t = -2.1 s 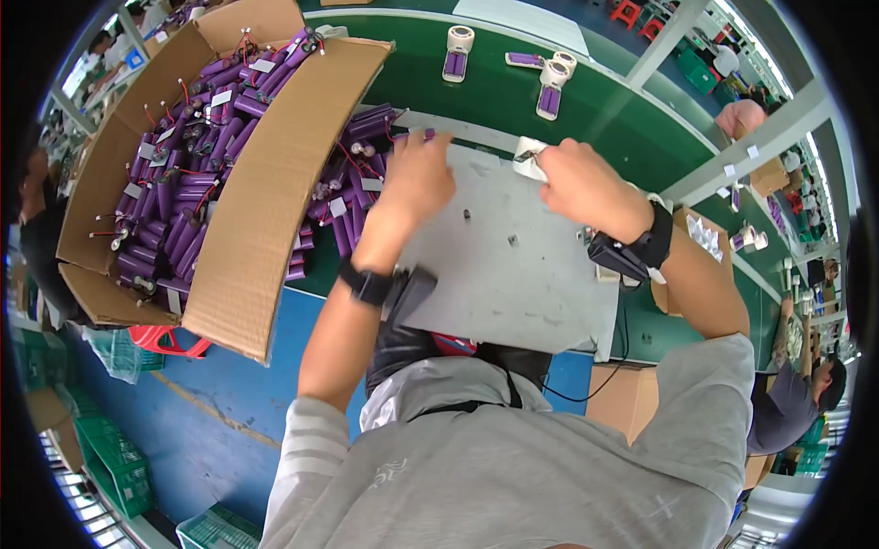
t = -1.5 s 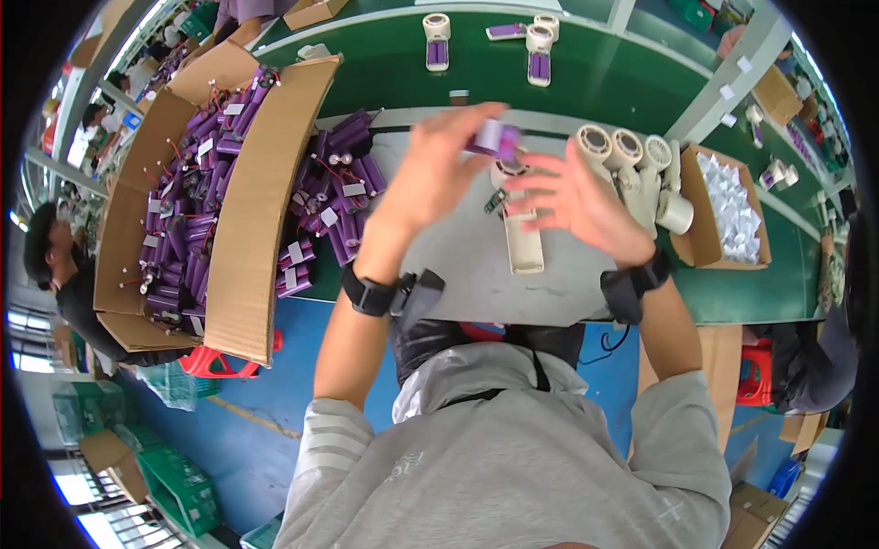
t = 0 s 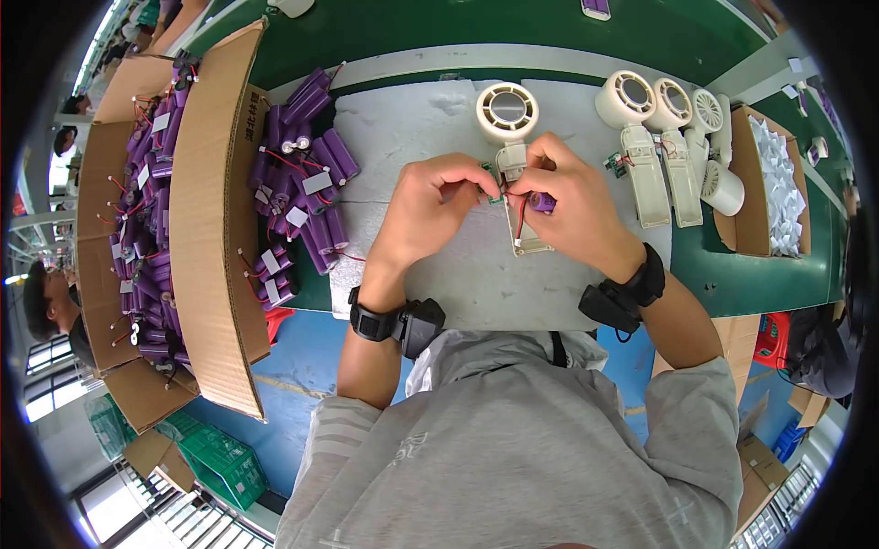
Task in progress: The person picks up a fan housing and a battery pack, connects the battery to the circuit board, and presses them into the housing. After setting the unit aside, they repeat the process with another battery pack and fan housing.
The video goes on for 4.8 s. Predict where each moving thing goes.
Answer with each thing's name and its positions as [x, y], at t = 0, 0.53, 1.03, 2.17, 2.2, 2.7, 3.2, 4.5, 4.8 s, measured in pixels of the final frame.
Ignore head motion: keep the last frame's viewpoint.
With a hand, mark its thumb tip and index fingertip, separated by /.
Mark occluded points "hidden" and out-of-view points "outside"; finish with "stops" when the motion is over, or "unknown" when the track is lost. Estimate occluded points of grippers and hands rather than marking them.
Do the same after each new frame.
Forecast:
purple battery pack with wires: [544, 199] [560, 183] [561, 189] [554, 188] [554, 188] [550, 183] [552, 181] [561, 182] [562, 180]
left hand: [468, 194]/[489, 180] [491, 199]/[496, 182] [498, 181]/[499, 176] [491, 192]/[496, 154] [490, 192]/[495, 152] [495, 187]/[498, 150] [493, 185]/[499, 158] [503, 186]/[514, 153] [501, 180]/[512, 149]
right hand: [521, 201]/[522, 196] [533, 182]/[518, 167] [521, 185]/[517, 174] [516, 186]/[517, 178] [516, 186]/[517, 178] [514, 180]/[514, 154] [515, 183]/[519, 150] [529, 181]/[527, 160] [528, 175]/[526, 153]

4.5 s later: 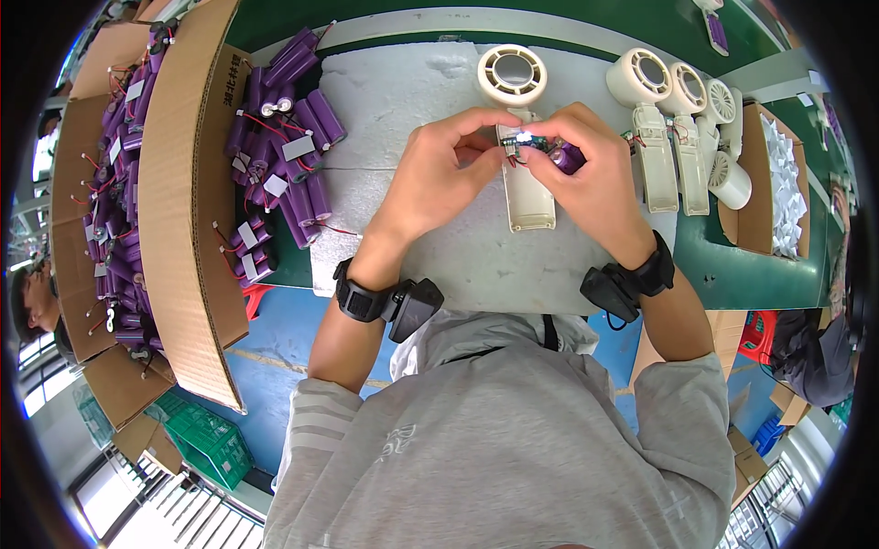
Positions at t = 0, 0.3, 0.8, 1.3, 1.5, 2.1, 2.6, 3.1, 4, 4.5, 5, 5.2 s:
purple battery pack with wires: [566, 158] [567, 155] [565, 154] [571, 165] [578, 186] [578, 174] [581, 176] [580, 175] [583, 172] [583, 172] [576, 206] [583, 211]
small white adhesive backing paper: hidden hidden hidden hidden hidden [589, 163] hidden hidden [630, 153] hidden hidden hidden
left hand: [502, 157]/[516, 123] [501, 151]/[514, 119] [496, 139]/[516, 112] [501, 155]/[537, 130] [510, 156]/[538, 132] [513, 159]/[533, 131] [511, 162]/[538, 133] [509, 161]/[535, 132] [509, 161]/[532, 132] [505, 163]/[531, 134] [512, 160]/[536, 131] [518, 162]/[541, 131]
right hand: [531, 154]/[530, 131] [531, 147]/[530, 123] [529, 146]/[532, 123] [543, 181]/[540, 136] [560, 198]/[553, 139] [596, 174]/[600, 165] [599, 179]/[606, 183] [597, 178]/[599, 175] [649, 158]/[644, 142] [615, 180]/[615, 133] [575, 213]/[550, 161] [579, 206]/[551, 150]

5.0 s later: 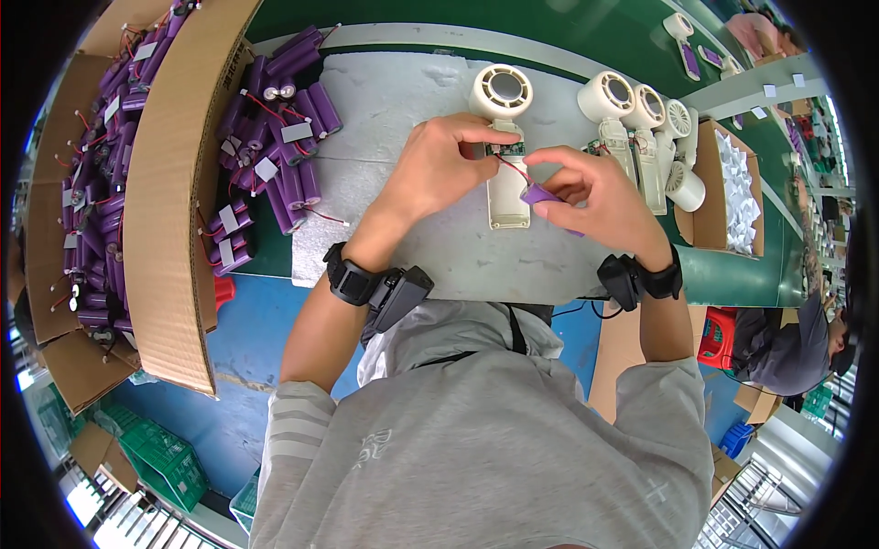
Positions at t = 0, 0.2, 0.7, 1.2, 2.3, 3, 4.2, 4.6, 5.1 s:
white handheld fan housing: [505, 147] [505, 147] [505, 147] [505, 147] [505, 147] [505, 147] [504, 148] [522, 80] outside
purple battery pack with wires: [549, 205] [556, 208] [549, 209] [525, 213] [513, 195] [512, 192] [508, 192] [521, 119] outside
left hand: [491, 165]/[515, 139] [497, 166]/[519, 139] [504, 167]/[518, 136] [502, 166]/[517, 139] [491, 158]/[517, 137] [497, 155]/[515, 140] [501, 197]/[510, 142] [493, 148]/[490, 83] [467, 149]/[466, 109]
right hand: [548, 210]/[526, 165] [554, 202]/[529, 154] [552, 260]/[528, 162] [529, 248]/[522, 173] [518, 234]/[515, 181] [513, 227]/[524, 195] [508, 233]/[508, 166] [520, 153]/[531, 95] unknown

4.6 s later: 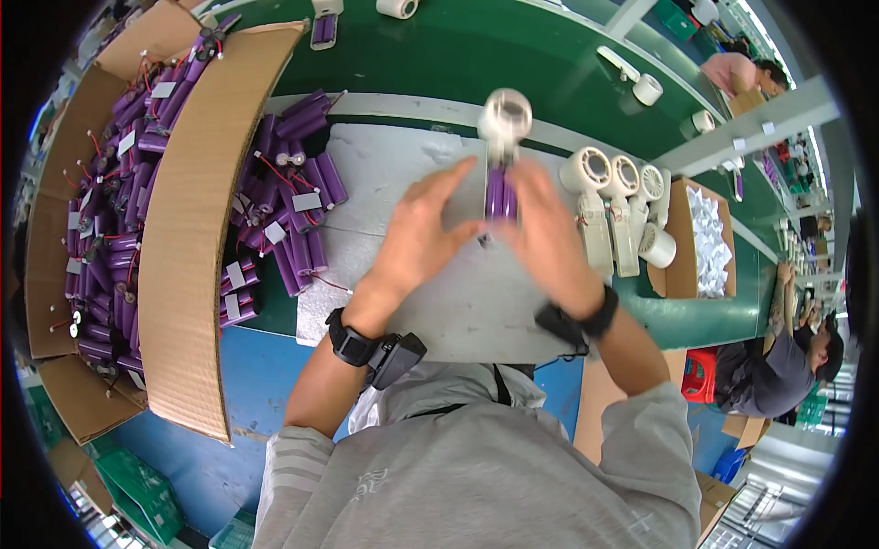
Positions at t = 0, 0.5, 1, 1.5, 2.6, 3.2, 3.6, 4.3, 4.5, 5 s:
white handheld fan housing: [503, 158] [592, 81] stops
purple battery pack with wires: [501, 195] [496, 25] stops
white handheld fan housing: [633, 77] [633, 77] [608, 83] [636, 21] [489, 217] [483, 217] [490, 208] stops
purple battery pack with wires: [305, 203] [305, 203] [305, 203] [305, 203] [268, 213] [527, 192] [523, 221] [507, 238] stops
left hand: [476, 222]/[474, 161] [452, 223]/[452, 186] [432, 216]/[435, 193] [418, 182]/[418, 158] [293, 195]/[271, 183] [463, 238]/[471, 195] [475, 239]/[470, 214] [448, 228]/[476, 218] [445, 223]/[476, 209] [453, 224]/[482, 211]
right hand: [499, 224]/[510, 171] outside [625, 80]/[633, 72] [656, 38]/[670, 23] [473, 172]/[493, 144] [494, 209]/[502, 212] [493, 217]/[511, 207] [489, 235]/[490, 219] stops

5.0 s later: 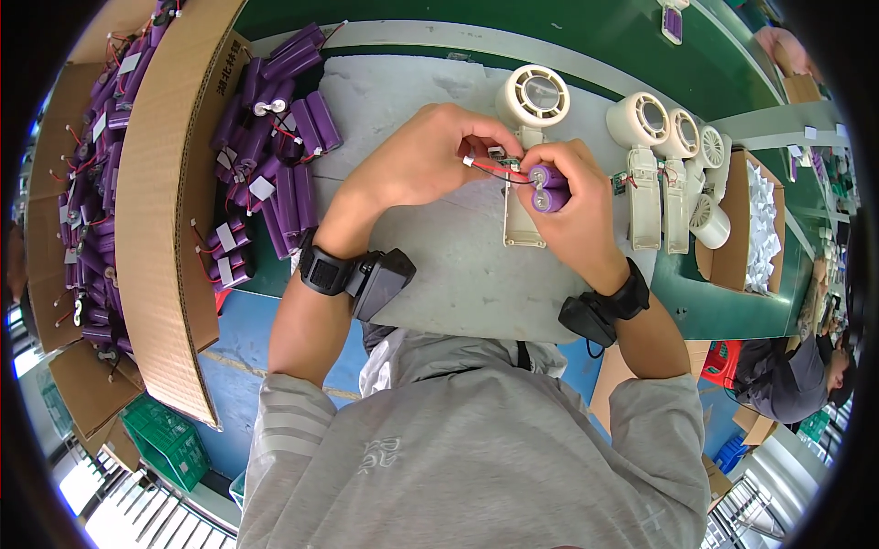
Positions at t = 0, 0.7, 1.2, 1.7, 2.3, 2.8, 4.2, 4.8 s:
purple battery pack with wires: [548, 188] [551, 195] [583, 175] [576, 189] [570, 192] [566, 197] [559, 181] [562, 175]
left hand: [481, 171]/[517, 159] [480, 183]/[509, 173] [503, 180]/[512, 165] [518, 168]/[513, 165] [499, 187]/[511, 164] [494, 182]/[511, 154] [500, 166]/[524, 132] [504, 165]/[512, 145]
right hand: [522, 187]/[527, 164] [527, 195]/[527, 170] [537, 161]/[544, 142] [534, 169]/[537, 163] [525, 175]/[525, 163] [521, 182]/[521, 172] [516, 171]/[537, 143] [515, 168]/[536, 135]

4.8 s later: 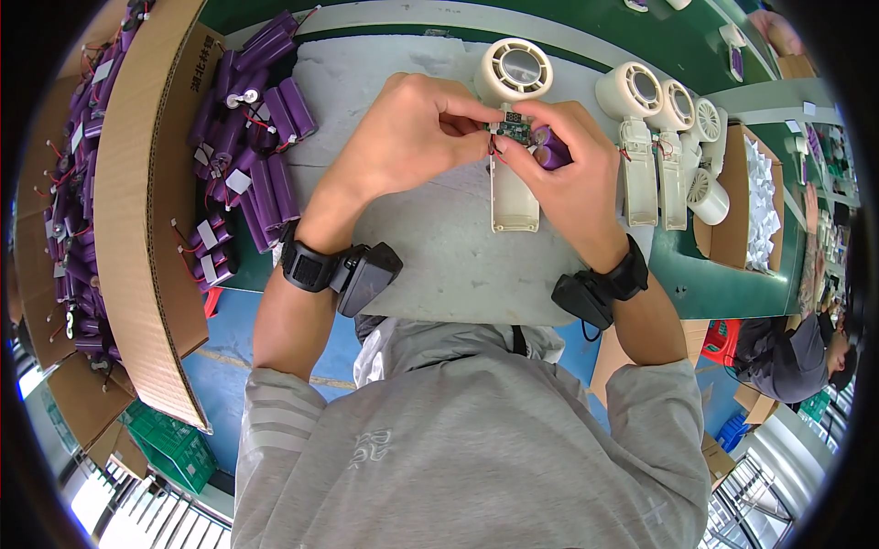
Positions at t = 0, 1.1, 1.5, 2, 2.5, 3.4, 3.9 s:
purple battery pack with wires: [551, 148] [557, 144] [555, 143] [557, 142] [564, 154] [564, 159] [549, 164]
left hand: [489, 141]/[497, 119] [495, 151]/[500, 117] [472, 144]/[474, 130] [483, 161]/[481, 153] [487, 145]/[503, 113] [489, 144]/[506, 116] [476, 142]/[502, 124]
right hand: [501, 144]/[521, 108] [513, 131]/[527, 115] [516, 133]/[526, 127] [515, 132]/[526, 125] [521, 143]/[524, 126] [523, 147]/[531, 132] [515, 149]/[522, 129]

